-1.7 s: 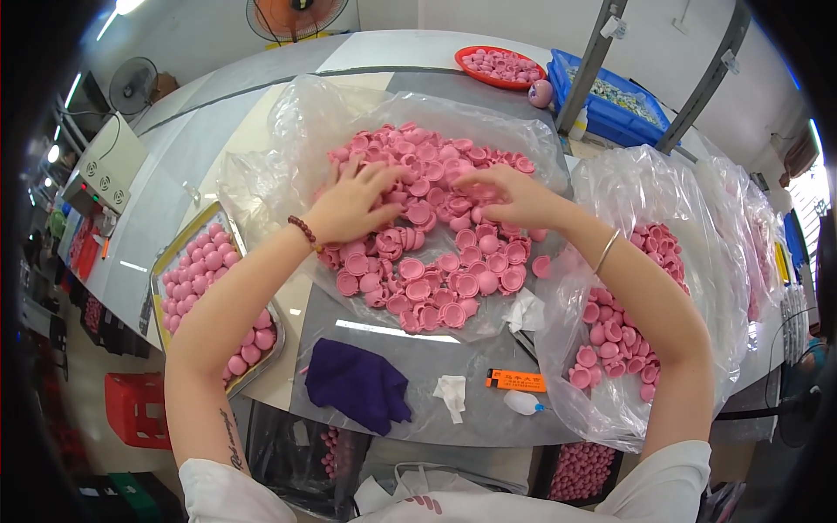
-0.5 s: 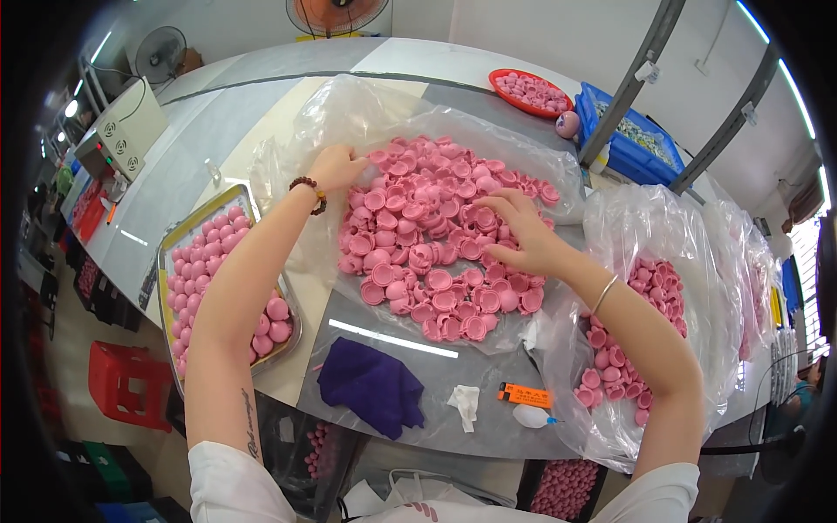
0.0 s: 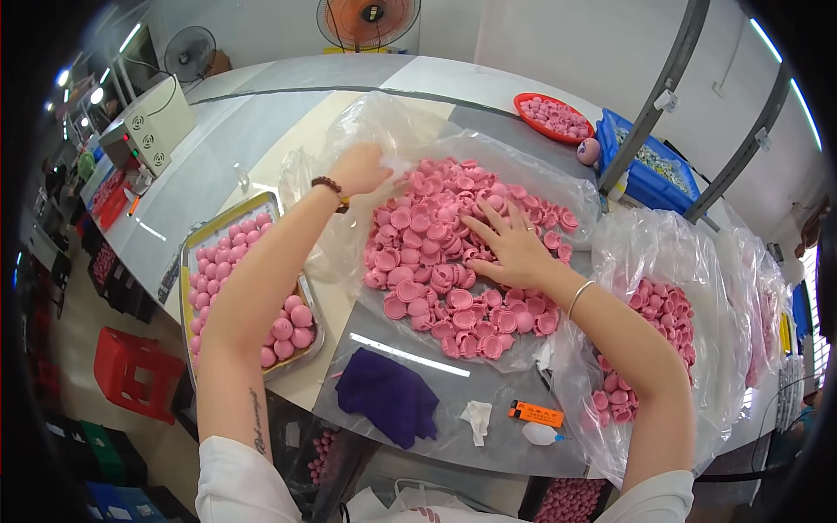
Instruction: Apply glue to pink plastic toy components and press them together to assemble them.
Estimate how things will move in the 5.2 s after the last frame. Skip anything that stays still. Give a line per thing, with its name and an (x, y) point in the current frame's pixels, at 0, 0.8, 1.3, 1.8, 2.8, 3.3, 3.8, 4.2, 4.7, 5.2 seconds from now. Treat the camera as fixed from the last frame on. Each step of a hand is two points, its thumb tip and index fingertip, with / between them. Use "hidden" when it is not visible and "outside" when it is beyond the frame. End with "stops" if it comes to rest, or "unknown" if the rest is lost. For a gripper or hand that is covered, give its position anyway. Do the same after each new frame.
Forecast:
clear plastic bag with large pile of pink shells: (460, 254) (462, 254) (466, 257) (470, 259) (455, 276) (456, 287) (463, 287) (487, 284) stops
glue bottle with blue nozzle: (540, 434) (540, 434) (540, 434) (540, 434) (540, 434) (540, 434) (540, 434) (544, 424) (585, 448) (590, 455)
left hand: (388, 171)/(376, 165) (391, 154)/(385, 124) (444, 230)/(451, 192) (463, 212)/(463, 177) (366, 208)/(369, 179) (456, 262)/(469, 229) (448, 241)/(452, 215) (490, 337)/(485, 321) (495, 327)/(491, 316) (526, 342)/(524, 319)
right hand: (475, 265)/(468, 218) (536, 298)/(559, 241) (516, 229)/(531, 208) (544, 304)/(542, 288) (566, 291)/(576, 278) (507, 265)/(501, 240) (620, 407)/(617, 367) (543, 434)/(556, 425) (581, 454)/(582, 433) (576, 463)/(586, 442)

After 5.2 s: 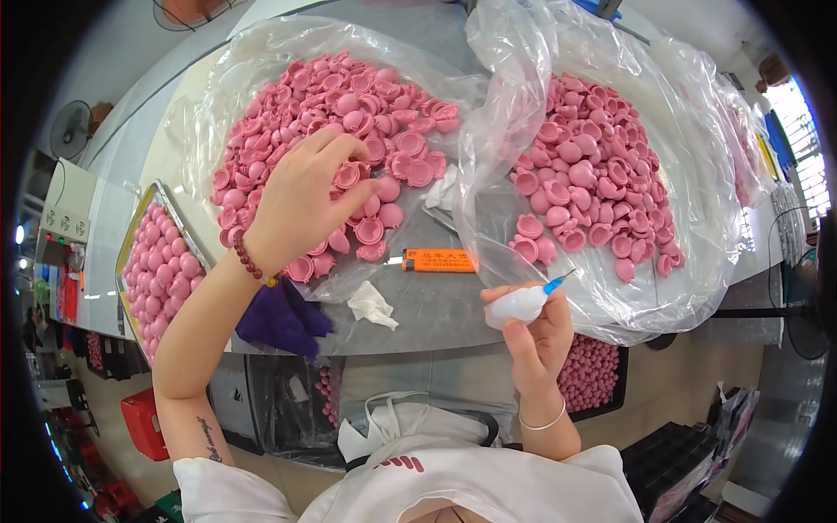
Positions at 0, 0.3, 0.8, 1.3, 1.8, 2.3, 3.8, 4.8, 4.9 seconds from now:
clear plastic bag with smaller pile of pink shells: (591, 173) (601, 177) (571, 170) (616, 175) (591, 181) (570, 170) (598, 163) stops
glue bottle with blue nozzle: (517, 307) (534, 319) (432, 289) (509, 318) stops
left hand: (373, 185)/(360, 161) (575, 134)/(574, 74) (440, 76)/(446, 36) (585, 5)/outside outside outside outside/(600, 18) outside/(587, 12) outside/(594, 9)
right hand: (509, 323)/(518, 290) (515, 340)/(532, 304) (435, 308)/(445, 284) (680, 200)/(690, 173) (582, 94)/(586, 65) (622, 93)/(624, 80) (653, 87)/(631, 91) (697, 105)/(675, 97) (673, 73)/(652, 67)

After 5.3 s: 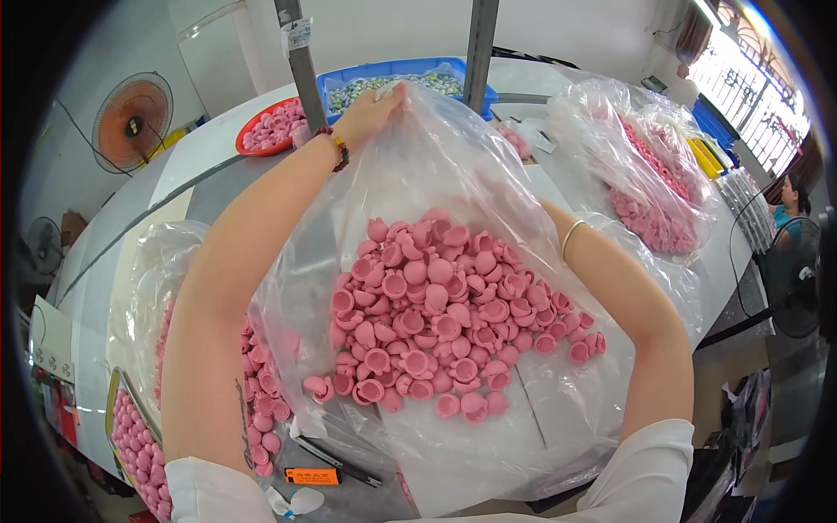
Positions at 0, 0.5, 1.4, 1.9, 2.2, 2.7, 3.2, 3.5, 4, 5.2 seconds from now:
clear plastic bag with smaller pile of pink shells: (438, 314) (438, 310) (445, 309) (444, 307) (447, 314) (431, 334) (438, 332) stops
glue bottle with blue nozzle: (306, 501) (306, 501) (306, 501) (306, 501) (306, 501) (306, 501) (306, 501) (312, 487) outside outside
pink half-shell with tabs: hidden hidden hidden hidden hidden hidden (253, 472) (257, 469) outside outside
left hand: (407, 85)/(407, 109) (387, 89)/(391, 108) (382, 138)/(367, 128) (402, 235)/(413, 205) (438, 277)/(453, 252) (214, 399)/(218, 304) (205, 518)/(195, 500) (267, 471)/(255, 461) outside outside/(294, 512)

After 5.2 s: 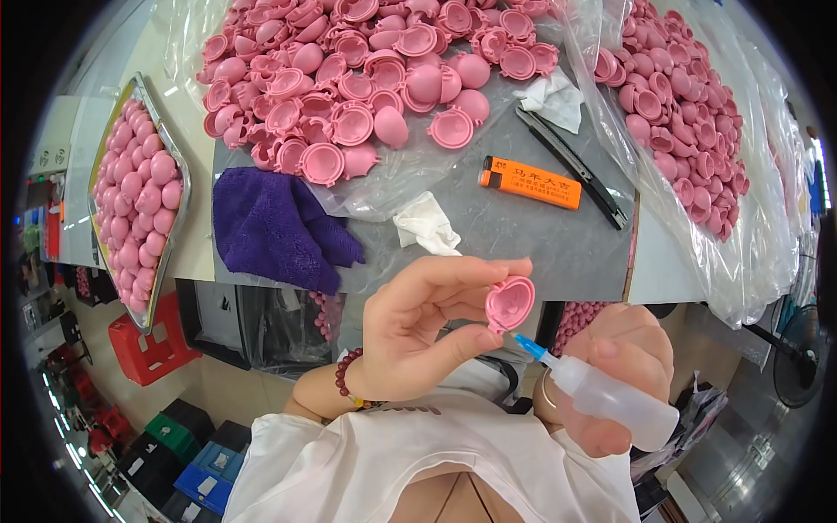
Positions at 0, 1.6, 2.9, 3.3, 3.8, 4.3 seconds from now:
glue bottle with blue nozzle: (615, 403) (621, 400) (617, 394) (618, 402) (632, 391) (570, 274)
pink half-shell with tabs: (510, 303) hidden (489, 315) (491, 322) (497, 343) (483, 368)
right hand: (592, 477)/(592, 341) (613, 471)/(606, 338) (625, 442)/(603, 333) (616, 458)/(594, 355) (646, 438)/(623, 336) (599, 295)/(614, 229)

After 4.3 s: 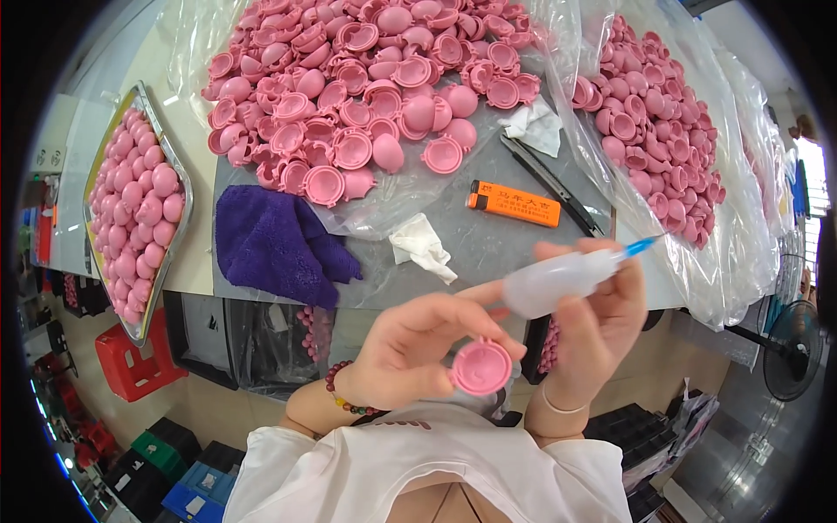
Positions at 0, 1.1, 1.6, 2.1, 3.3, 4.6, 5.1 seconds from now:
glue bottle with blue nozzle: (556, 281) (569, 334) (563, 331) hidden (566, 330) (566, 312) (538, 311)
orange lighter: (514, 204) (587, 345) (583, 321) (584, 320) (588, 318) (440, 256) (440, 256)
pink half-shell with tabs: (481, 367) (561, 360) (557, 354) hidden (561, 353) hidden (540, 343)
left hand: (460, 376)/(480, 313) (555, 360)/(564, 349) (554, 353)/(561, 344) unknown
right hand: (583, 299)/(594, 241) (604, 336)/(582, 341) (590, 324)/(577, 334) (589, 323)/(577, 332) (595, 323)/(580, 332) (505, 471)/(502, 465) outside

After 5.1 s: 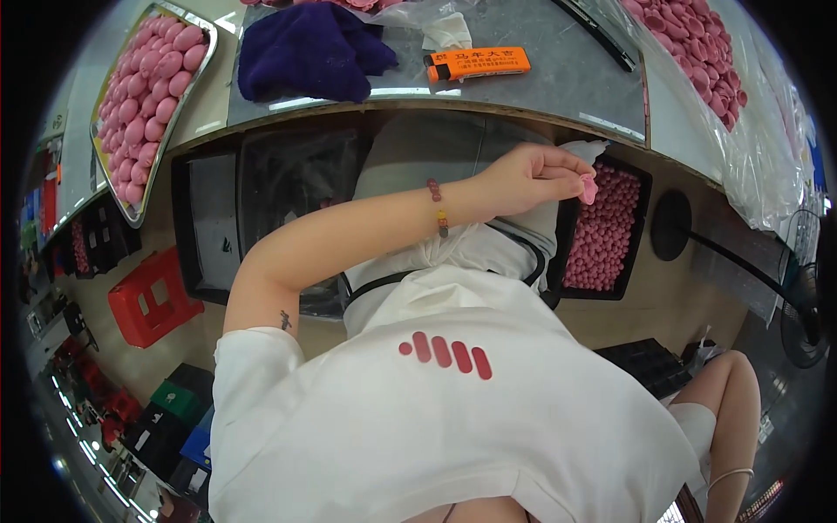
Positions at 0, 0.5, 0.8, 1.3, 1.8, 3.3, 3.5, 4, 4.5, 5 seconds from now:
glue bottle with blue nozzle: (583, 152) (587, 182) (578, 174) (536, 166) (555, 147) (706, 53) (701, 61) (687, 61) (653, 10) outside
pink half-shell with tabs: (587, 188) (582, 214) (569, 208) (521, 219) (539, 226) (561, 64) (557, 65) (554, 65) (550, 58) (530, 60)
left hand: (584, 189)/(596, 181) (576, 211)/(588, 205) (557, 210)/(573, 198) (508, 225)/(526, 195) (522, 238)/(549, 195) (552, 93)/(546, 35) (548, 99)/(540, 35) (551, 99)/(537, 38) (517, 62)/(540, 36) (526, 96)/(518, 34)
right hand: outside (422, 514)/(384, 487) outside outside (632, 221)/(618, 137) (730, 129)/(688, 71) (741, 170)/(678, 79) (720, 145)/(647, 82) (684, 60)/(678, 39) (688, 69)/(704, 60)

